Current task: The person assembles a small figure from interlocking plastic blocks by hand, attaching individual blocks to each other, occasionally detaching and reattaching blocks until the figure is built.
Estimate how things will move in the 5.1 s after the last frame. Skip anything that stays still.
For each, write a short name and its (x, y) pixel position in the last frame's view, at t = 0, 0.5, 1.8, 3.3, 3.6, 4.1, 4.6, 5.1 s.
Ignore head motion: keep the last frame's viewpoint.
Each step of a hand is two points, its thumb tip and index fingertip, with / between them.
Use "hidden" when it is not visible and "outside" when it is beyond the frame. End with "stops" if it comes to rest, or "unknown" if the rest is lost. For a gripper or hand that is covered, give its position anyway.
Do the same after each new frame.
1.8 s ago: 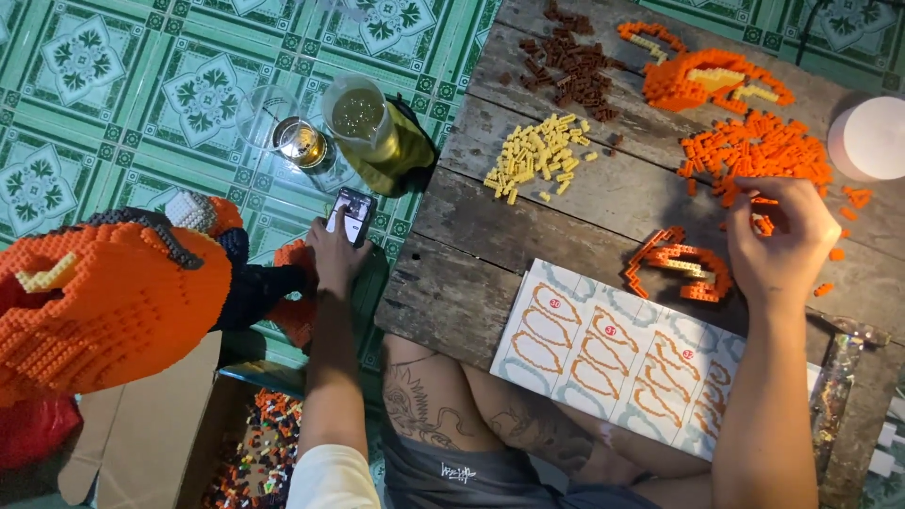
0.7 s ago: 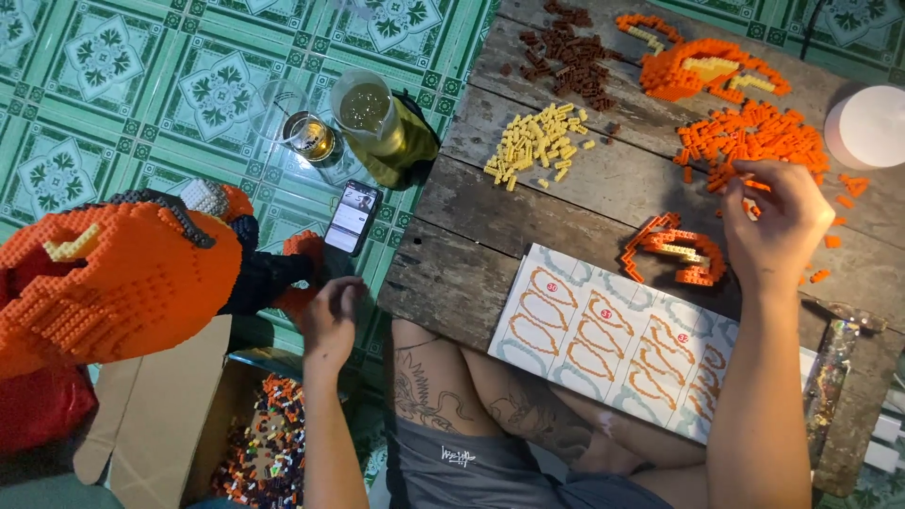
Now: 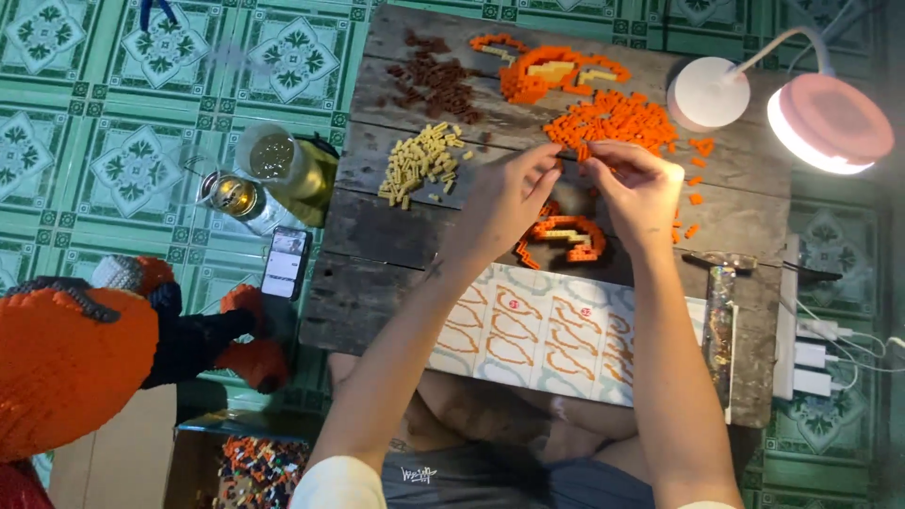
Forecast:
thin orange block strip: (526, 240) (526, 240) (530, 208) (559, 180) (561, 179) (564, 171) stops
left hand: (554, 171)/(557, 150) (580, 146)/(593, 137) (529, 208)/(532, 204) (573, 159)/(574, 158) (574, 157)/(572, 151) (568, 153)/(566, 147) (572, 158)/(573, 153) (569, 169)/(574, 158)
right hand: (587, 159)/(595, 147) (587, 160)/(598, 150) (559, 255)/(563, 226) (575, 172)/(581, 157) (574, 177)/(586, 162) (574, 178)/(587, 172) (585, 162)/(579, 156) (590, 160)/(585, 155)

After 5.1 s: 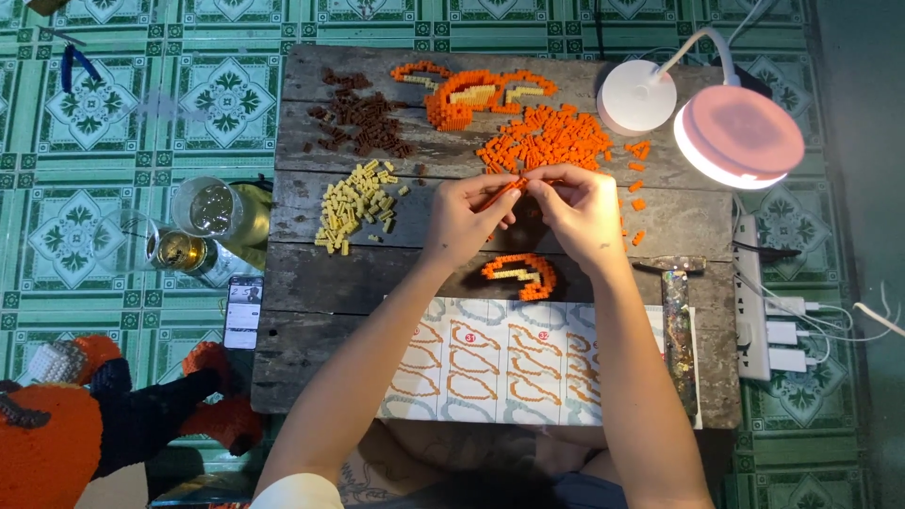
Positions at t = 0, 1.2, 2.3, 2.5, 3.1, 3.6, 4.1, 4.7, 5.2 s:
thin orange block strip: (505, 191) (515, 184) (514, 185) (515, 183) stops

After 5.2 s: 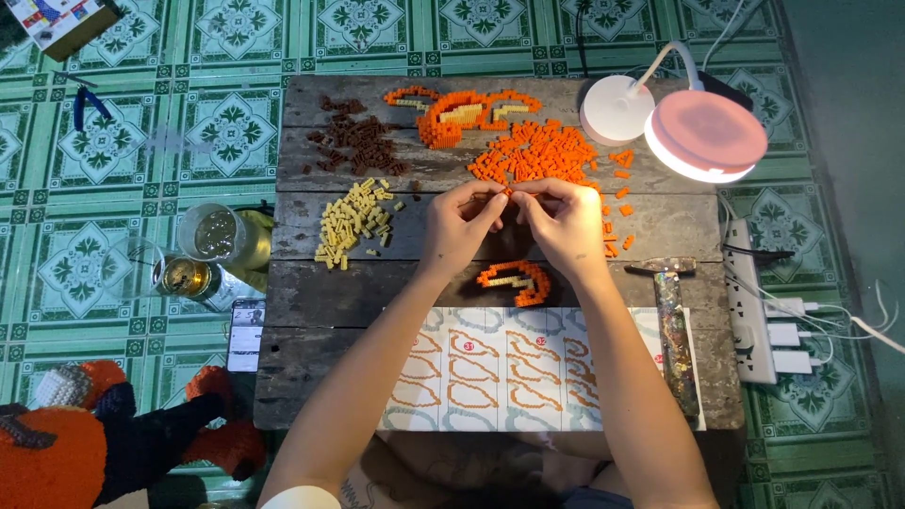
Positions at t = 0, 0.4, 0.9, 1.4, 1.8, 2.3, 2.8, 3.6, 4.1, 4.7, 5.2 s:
curved orange and yellow block assembly: (515, 280) (515, 280) (515, 280) (515, 280) (515, 280) (520, 259) (571, 186) (523, 192) (509, 194) (491, 217) (490, 222)
left hand: (501, 198)/(503, 193) (501, 198)/(504, 176) (500, 201)/(502, 175) (494, 192)/(495, 171) (437, 159)/(458, 150) (495, 201)/(499, 217) (492, 231)/(492, 242) (511, 214)/(509, 174) (515, 226)/(501, 164) (498, 198)/(502, 182) (500, 202)/(503, 194)
right hand: (520, 194)/(512, 187) (535, 183)/(527, 162) (518, 193)/(511, 184) (539, 184)/(525, 172) (510, 233)/(489, 226) (493, 254)/(502, 239) (590, 144)/(578, 150) (534, 170)/(531, 149) (518, 183)/(524, 156) (494, 206)/(509, 158) (497, 213)/(497, 167)

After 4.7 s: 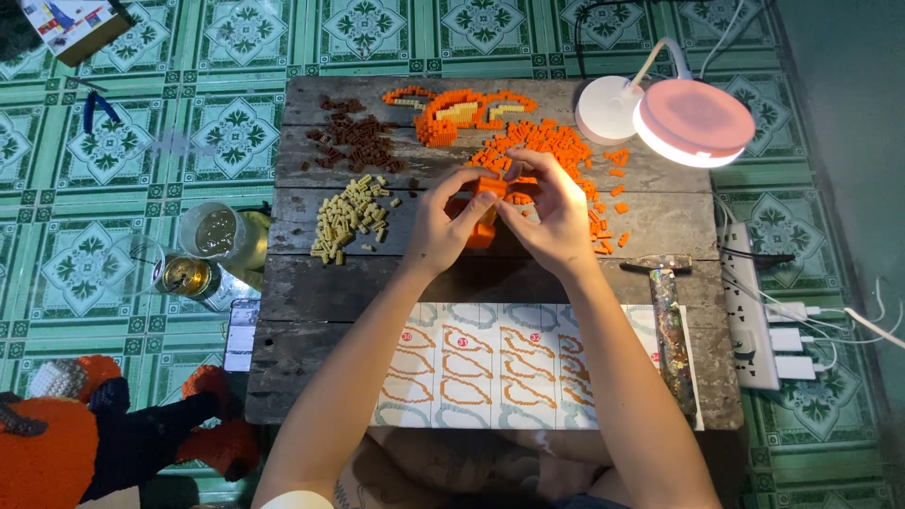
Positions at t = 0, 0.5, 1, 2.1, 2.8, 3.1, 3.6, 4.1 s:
left hand: (492, 190)/(497, 176) (495, 194)/(499, 188) (491, 187)/(500, 189) (467, 165)/(484, 160) (491, 187)/(507, 179) (492, 187)/(504, 181) (494, 185)/(502, 181) (488, 180)/(500, 177)
right hand: (489, 198)/(504, 151) (492, 205)/(491, 159) (491, 207)/(484, 175) (532, 235)/(531, 222) (484, 208)/(496, 154) (481, 204)/(488, 162) (480, 207)/(482, 165) (484, 199)/(488, 158)

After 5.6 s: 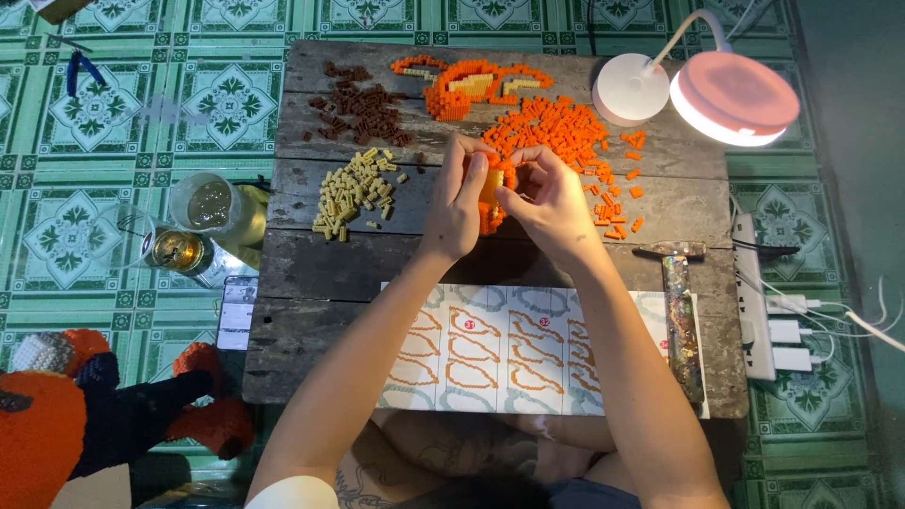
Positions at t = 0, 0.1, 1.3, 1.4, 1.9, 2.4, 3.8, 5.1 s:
curved orange and yellow block assembly: (492, 194) (492, 194) (483, 201) (483, 199) (478, 231) stops
flat orange block layer with yellow strip: hidden hidden (521, 180) (521, 174) (515, 171) (485, 165) (479, 168) (493, 173)
left hand: (479, 152)/(492, 161) (480, 153)/(493, 162) (481, 150)/(487, 163) (479, 148)/(495, 162) (476, 200)/(467, 205) (496, 168)/(499, 130) (497, 160)/(493, 155) (498, 163)/(512, 155)
right hand: (494, 193)/(507, 161) (493, 192)/(505, 160) (527, 163)/(526, 166) (528, 160)/(529, 160) (521, 172)/(534, 136) (503, 173)/(510, 141) (516, 174)/(517, 160) (511, 169)/(515, 161)

